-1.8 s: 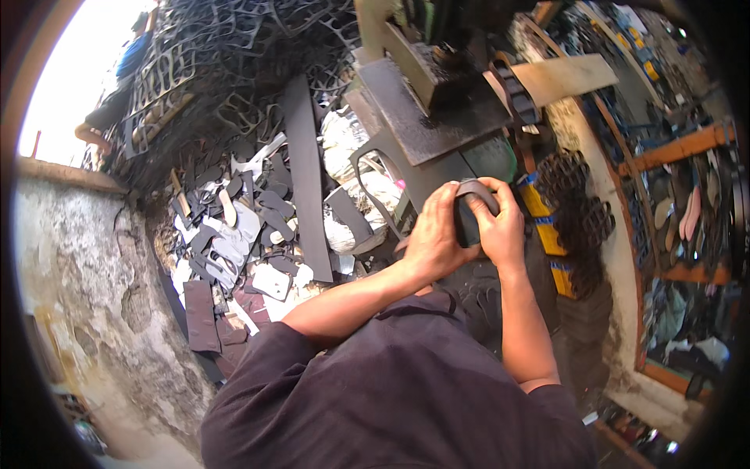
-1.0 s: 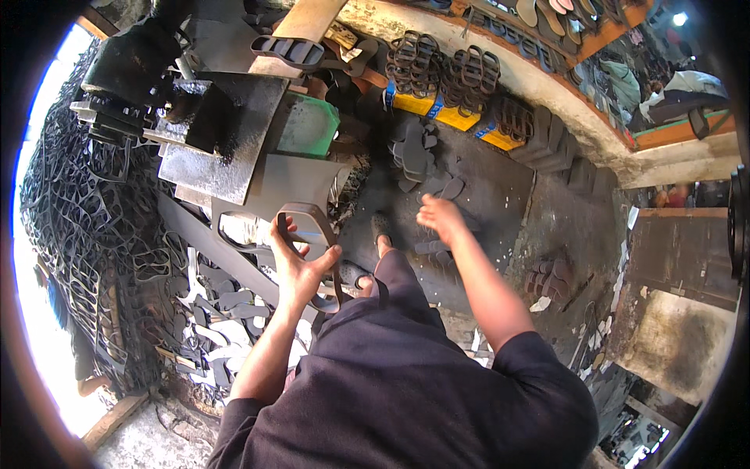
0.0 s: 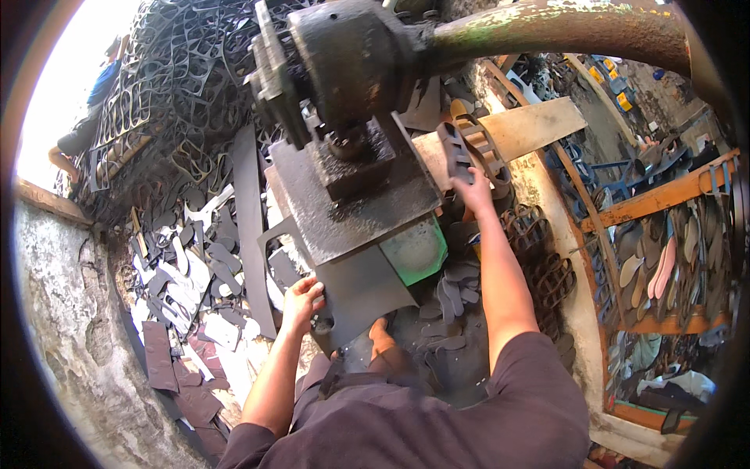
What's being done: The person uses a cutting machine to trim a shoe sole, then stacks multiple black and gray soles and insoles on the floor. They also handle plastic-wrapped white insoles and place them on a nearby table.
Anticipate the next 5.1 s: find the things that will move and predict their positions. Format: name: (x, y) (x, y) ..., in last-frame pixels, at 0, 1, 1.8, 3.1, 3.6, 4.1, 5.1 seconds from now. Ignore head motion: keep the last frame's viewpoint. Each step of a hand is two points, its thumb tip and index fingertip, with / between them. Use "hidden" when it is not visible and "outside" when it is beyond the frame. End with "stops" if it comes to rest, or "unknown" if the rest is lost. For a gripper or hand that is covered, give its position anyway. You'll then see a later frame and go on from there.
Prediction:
sole-shaped metal cutting die with crossbars: (456, 156) (301, 267) (347, 262) hidden hidden (311, 296) (176, 397)
dark rubber sheet with cutouts: (349, 285) (310, 293) (340, 282) hidden (333, 269) (318, 291) (109, 135)
metal press lever: (551, 32) (551, 32) (551, 32) (442, 160) hidden hidden (595, 36)
left hand: (320, 284)/(321, 277) (307, 287)/(310, 280) (320, 262)/(324, 249) (466, 275)/(472, 265) (355, 263)/(335, 240) (323, 259)/(290, 264) (162, 387)/(172, 369)
right hand: (451, 182)/(470, 166) (313, 309)/(324, 281) (366, 294)/(388, 262) (447, 278)/(478, 275) unknown

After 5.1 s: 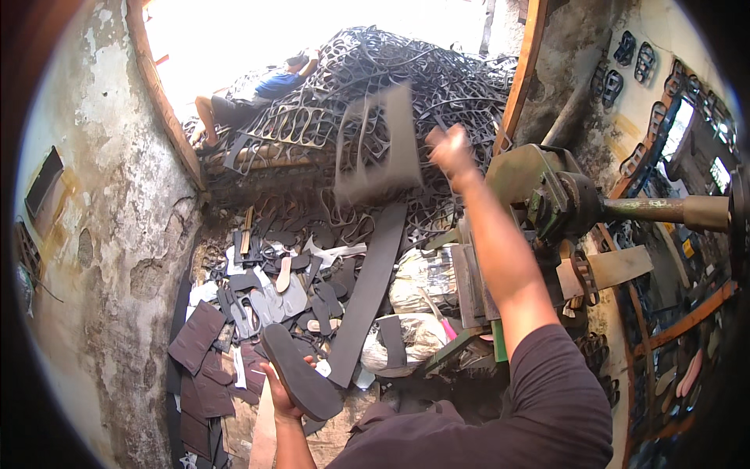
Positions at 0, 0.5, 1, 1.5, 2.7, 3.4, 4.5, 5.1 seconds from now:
sole-shaped metal cutting die with crossbars: (295, 378) (444, 328) (560, 430) (568, 270) hidden hidden hidden hidden
black rubber sole: (301, 372) (450, 325) (565, 432) outside outside hidden hidden hidden
left hand: (279, 363)/(302, 353) (454, 354)/(448, 300) (544, 436)/(582, 412) (586, 258)/(583, 238) (439, 462)/(455, 465) outside outside outside
right hand: (428, 151)/(439, 144) (453, 328)/(465, 302) (580, 425)/(577, 417) outside outside/(415, 468) outside outside outside

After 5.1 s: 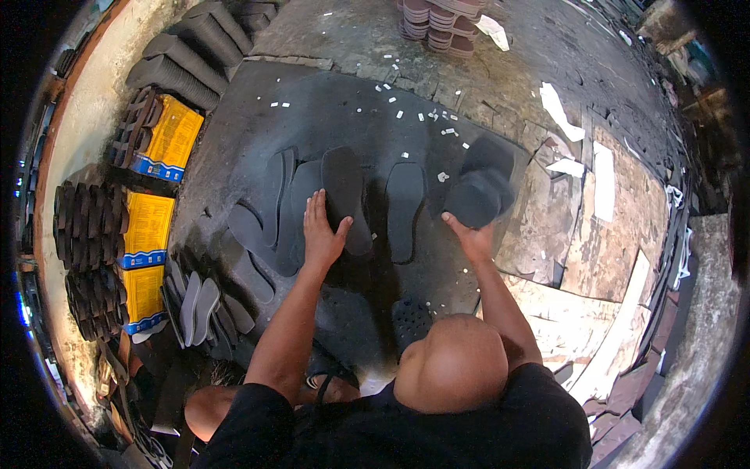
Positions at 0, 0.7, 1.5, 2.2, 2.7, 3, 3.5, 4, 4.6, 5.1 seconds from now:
stack of black soles: (478, 193) (483, 201) (464, 168) (454, 172) (454, 172) (454, 172) (454, 172) (460, 170) (466, 168) (466, 168)
small bunch of black soles: (278, 193) (278, 193) (278, 193) (278, 193) (278, 193) (278, 193) (278, 193) (269, 192) (287, 202) (311, 222)
small bunch of black soles: hidden hidden hidden hidden hidden hidden hidden (342, 216) (359, 207) (357, 205)
left hand: (348, 218)/(322, 189) (502, 230)/(496, 137) (326, 223)/(294, 212) (344, 235)/(312, 222) (361, 222)/(315, 205) (417, 251)/(378, 182) (399, 265)/(367, 204) (278, 216)/(249, 216) (313, 224)/(288, 222) (320, 223)/(290, 235)
right hand: (447, 215)/(478, 196) (446, 230)/(491, 204) (457, 175)/(491, 169) (375, 204)/(388, 210) (409, 201)/(434, 176) (407, 250)/(421, 205) (399, 246)/(413, 219) (453, 170)/(467, 165) (355, 212)/(374, 217) (349, 215)/(359, 218)

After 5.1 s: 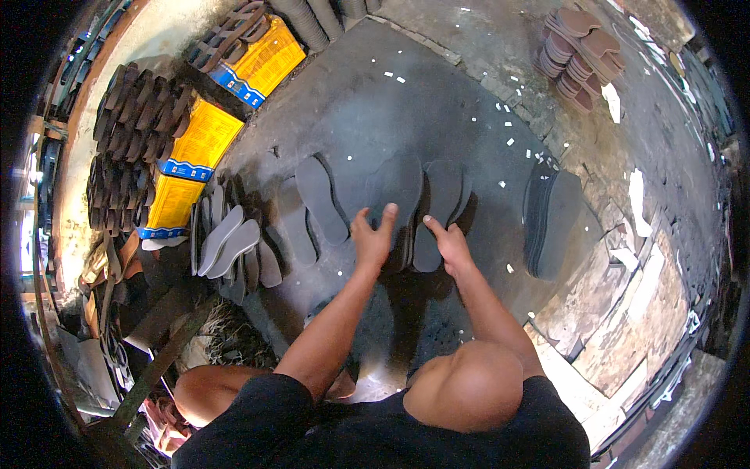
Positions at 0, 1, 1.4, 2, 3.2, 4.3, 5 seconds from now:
stack of black soles: (552, 223) (552, 223) (552, 223) (552, 223) (552, 223) (552, 223) (582, 226)
small bunch of black soles: (396, 211) (376, 177) (406, 191) (327, 186) (358, 193) (526, 172) hidden
small bunch of black soles: (441, 211) (497, 194) (478, 199) (393, 220) (449, 211) hidden hidden
left hand: (398, 213)/(358, 209) (403, 217)/(364, 201) (404, 234)/(371, 213) (352, 207)/(306, 206) (379, 225)/(339, 206) (531, 182)/(500, 173) (560, 228)/(525, 218)
right hand: (428, 217)/(431, 222) (472, 224)/(510, 210) (477, 235)/(513, 219) (392, 246)/(424, 232) (434, 237)/(460, 209) (569, 215)/(589, 193) (629, 234)/(614, 231)

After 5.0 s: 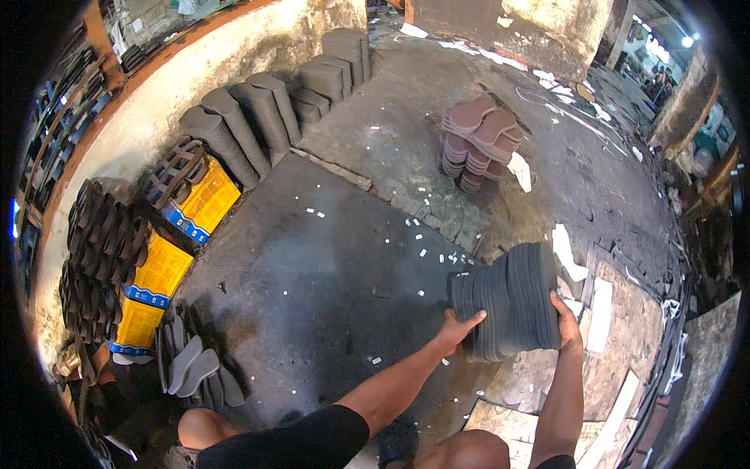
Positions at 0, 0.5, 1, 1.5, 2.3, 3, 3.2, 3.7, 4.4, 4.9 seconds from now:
stack of black soles: (506, 303) (358, 318) (353, 334) (338, 316) (334, 320) (333, 305) (329, 314) (338, 321) (326, 257) (287, 263)
left hand: (484, 312)/(455, 311) (327, 331)/(296, 324) (330, 346)/(295, 331) (313, 349)/(276, 323) (300, 341)/(266, 321) (302, 339)/(273, 315) (302, 346)/(273, 317) (310, 341)/(284, 331) (290, 278)/(310, 287) (177, 312)/(170, 301)
right hand: (551, 293)/(540, 294) (411, 312)/(402, 307) (382, 331)/(398, 320) (376, 342)/(397, 297) (370, 331)/(400, 308) (374, 324)/(399, 301) (372, 336)/(381, 300) (371, 327)/(391, 312) (312, 231)/(330, 231) (268, 250)/(278, 241)

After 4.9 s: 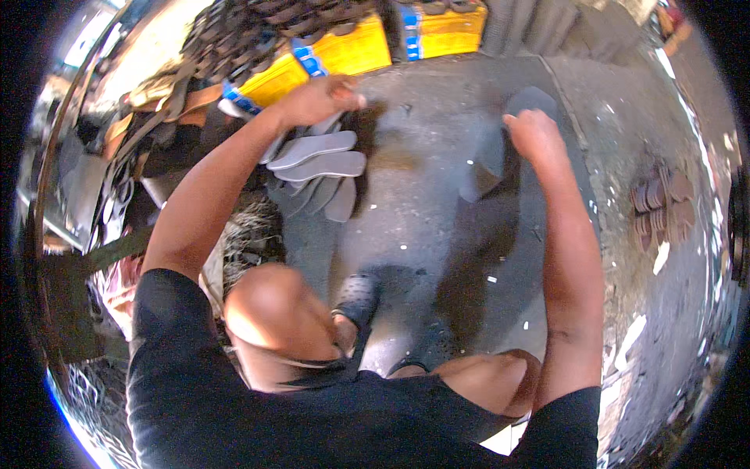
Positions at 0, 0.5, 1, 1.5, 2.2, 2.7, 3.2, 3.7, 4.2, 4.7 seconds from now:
small stack of gray insoles: hidden hidden hidden (295, 133) (375, 243) (398, 217) (407, 231) (419, 219) (423, 190) (435, 202)
left hand: (363, 103)/(352, 88) (341, 182)/(316, 131) (333, 171)/(301, 131) (296, 160)/(285, 130) (354, 249)/(372, 225) (368, 224)/(386, 164) (372, 227)/(391, 197) (388, 128)/(398, 114) (359, 167)/(363, 160) (318, 150)/(282, 164)
right hand: (507, 124)/(513, 124) (529, 135)/(552, 106) (431, 160)/(438, 119) (394, 197)/(400, 162) (369, 249)/(393, 222) (402, 252)/(425, 210) (413, 253)/(434, 224) (423, 248)/(451, 229) (393, 209)/(435, 194) (709, 341)/(721, 282)

